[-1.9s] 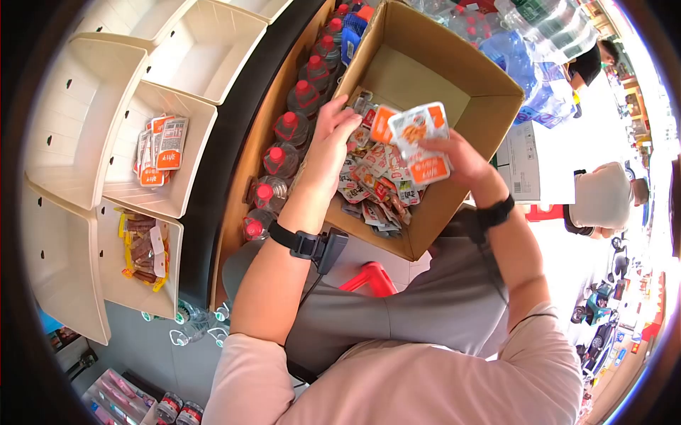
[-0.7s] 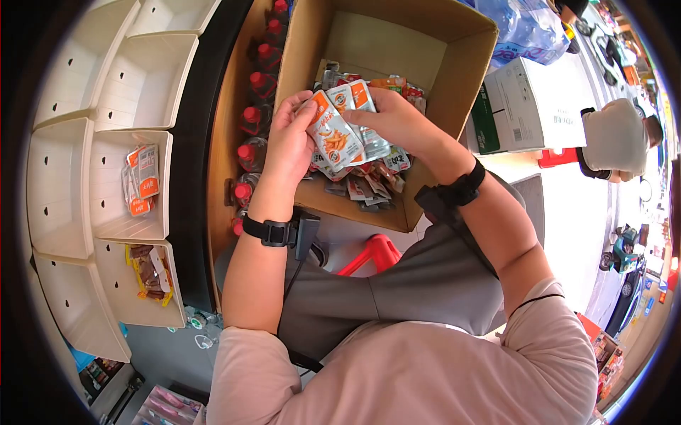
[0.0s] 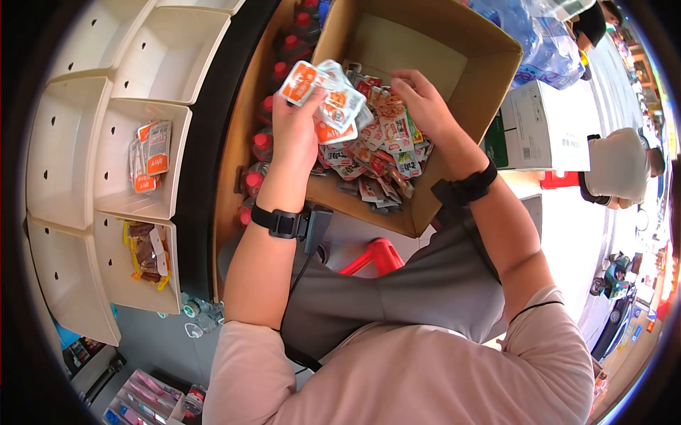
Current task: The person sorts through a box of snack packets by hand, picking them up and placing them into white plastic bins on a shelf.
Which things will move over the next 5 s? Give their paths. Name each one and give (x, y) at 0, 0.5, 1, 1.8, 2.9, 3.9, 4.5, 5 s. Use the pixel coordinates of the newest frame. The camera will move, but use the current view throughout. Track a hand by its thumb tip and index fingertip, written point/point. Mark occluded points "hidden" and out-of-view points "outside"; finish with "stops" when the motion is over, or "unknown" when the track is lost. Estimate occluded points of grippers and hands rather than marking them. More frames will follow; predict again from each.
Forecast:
bunch of orange-and-white snack packets: (328, 99) (315, 96) (319, 89) (340, 98) (155, 159) stops
single orange-and-white snack packet: hidden (369, 132) (385, 131) (341, 81) hidden hidden hidden hidden
bunch of white-and-green snack packets: (343, 159) (343, 159) (343, 159) (343, 159) (343, 159) (343, 159) (335, 131) (318, 151)
left hand: (321, 88)/(308, 79) (295, 90)/(281, 81) (290, 90)/(275, 81) (312, 90)/(317, 79) (198, 121)/(206, 112) (294, 96)/(299, 90) stops
right hand: (395, 80)/(391, 77) (368, 166)/(373, 148) (397, 138)/(400, 128) (364, 97)/(370, 101) (401, 116)/(406, 112) (352, 145)/(349, 126) (365, 109)/(368, 103) (375, 107)/(374, 100)

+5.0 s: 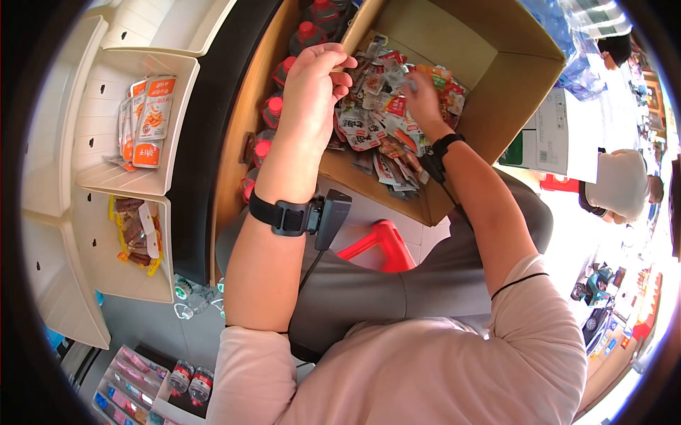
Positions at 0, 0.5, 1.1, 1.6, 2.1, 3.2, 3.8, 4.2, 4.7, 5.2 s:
bunch of white-and-green snack packets: (361, 125) (356, 121) (361, 101) (456, 34) (382, 45) outside (185, 19) stops
left hand: (340, 55)/(342, 50) (342, 55)/(344, 50) (336, 58)/(337, 52) (348, 44)/(345, 41) (292, 26)/(336, 4) (295, 46)/(327, 31) (274, 53)/(295, 44) (290, 50)/(308, 47) (307, 47)/(325, 46) (390, 49)/(379, 46)
right hand: (406, 85)/(406, 77) (374, 143)/(356, 117) (379, 96)/(383, 95) (482, 68)/(473, 61) (433, 87)/(434, 61) outside (409, 70)/(409, 66) (381, 118)/(384, 95) (400, 111)/(403, 101) (435, 77)/(429, 65)

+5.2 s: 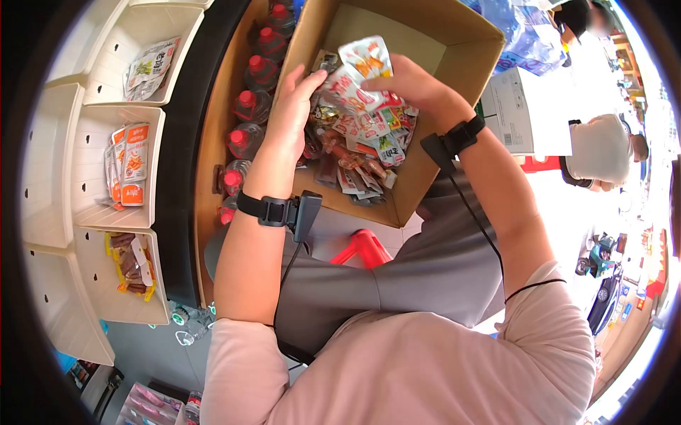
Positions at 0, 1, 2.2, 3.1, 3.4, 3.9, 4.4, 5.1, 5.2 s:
red-and-white snack packet: (360, 74) (303, 91) (314, 115) (330, 96) (329, 94) (319, 88) (342, 70) (298, 100) (317, 115)
bunch of orange-and-green snack packets: (386, 99) (383, 93) (363, 103) (362, 13) outside outside stops
left hand: (313, 71)/(309, 70) (296, 68)/(301, 70) (286, 88)/(292, 91) (283, 84)/(288, 85) (275, 80)/(283, 82) (252, 73)/(267, 64) (293, 67)/(307, 67) (332, 72)/(306, 63) (341, 80)/(288, 68)
right hand: (363, 86)/(360, 76) (377, 121)/(388, 106) (366, 122)/(380, 108) (374, 0)/outside outside (312, 47)/(308, 60) (370, 82)/(367, 64) (397, 93)/(395, 84) (397, 94)/(395, 86)

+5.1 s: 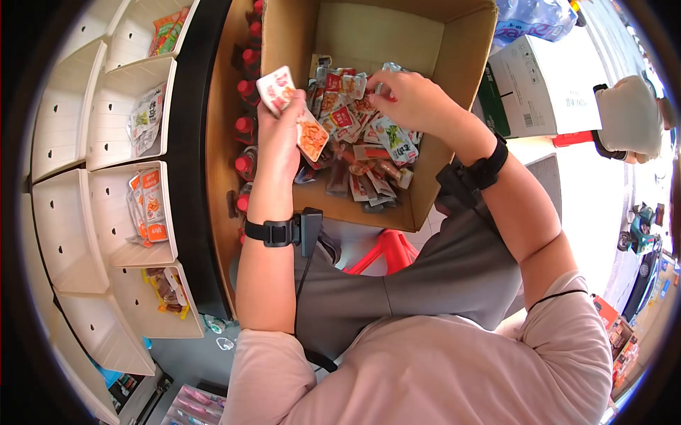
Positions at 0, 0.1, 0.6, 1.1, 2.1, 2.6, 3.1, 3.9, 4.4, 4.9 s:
red-and-white snack packet: (295, 115) (318, 125) (319, 135) stops
bunch of long white snack-stick packets: (372, 188) (372, 188) (371, 190) (368, 187) (377, 182) (372, 185) (370, 183) (368, 159) (314, 102) (294, 130)
left hand: (299, 95)/(278, 87) (312, 100)/(264, 95) (279, 97)/(268, 92) (259, 111)/(252, 101) (250, 123)/(245, 110) (253, 124)/(247, 110) (249, 125)/(244, 112) (266, 127)/(267, 114) (286, 115)/(324, 115) (305, 119)/(323, 101)
right hand: (376, 100)/(375, 88) (377, 100)/(377, 89) (358, 191)/(372, 177) (361, 197)/(376, 159) (374, 180)/(373, 153) (377, 199)/(373, 161) (381, 190)/(366, 157) (395, 168)/(386, 132) (363, 122)/(359, 95) (352, 200)/(333, 141)

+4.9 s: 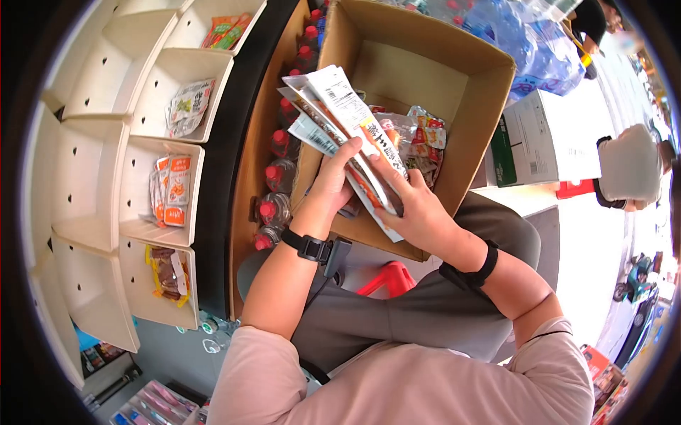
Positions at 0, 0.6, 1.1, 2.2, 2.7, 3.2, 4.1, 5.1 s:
bunch of long white snack-stick packets: (347, 143) (356, 153) (368, 156) (315, 191) (134, 315) (112, 277) (105, 303) (116, 299)
left hand: (358, 136)/(368, 126) (354, 133)/(368, 123) (366, 142)/(380, 136) (303, 177)/(316, 169) (91, 321)/(96, 310) (79, 296)/(75, 307) (149, 345)/(99, 321) (298, 158)/(304, 153)
right hand: (383, 213)/(377, 159) (428, 148)/(427, 137) (387, 173)/(398, 139) (393, 156)/(368, 126) (377, 176)/(364, 137) (375, 186)/(361, 146) (381, 188)/(369, 147) (397, 166)/(397, 135)

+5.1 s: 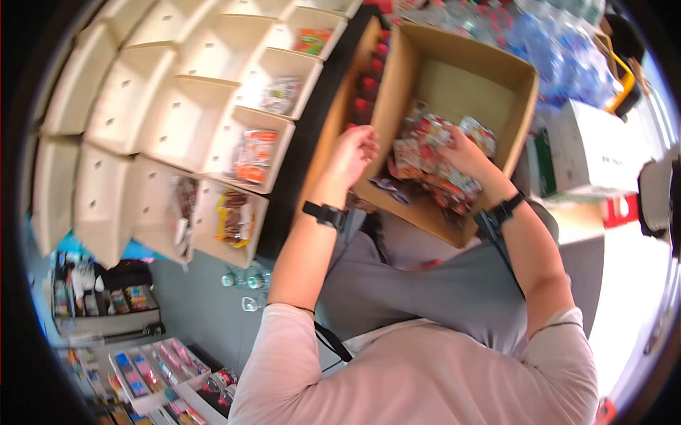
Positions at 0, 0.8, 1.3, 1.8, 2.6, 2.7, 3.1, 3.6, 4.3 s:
red-and-white snack packet: (405, 158) (402, 156) (425, 150) (449, 144) (436, 143) stops
bunch of dark snack-stick packets: (389, 189) (389, 189) (389, 189) (389, 189) (389, 189) (389, 189) (393, 168) (392, 168) (402, 180)
left hand: (366, 131)/(370, 130) (354, 126)/(357, 122) (354, 124)/(357, 121) unknown
right hand: (440, 149)/(442, 127) (416, 180)/(406, 155) (439, 138)/(441, 137) (443, 171)/(445, 164) (402, 169)/(412, 153) (406, 162)/(416, 145) (379, 180)/(395, 183) (382, 183)/(390, 186) (417, 185)/(422, 188)

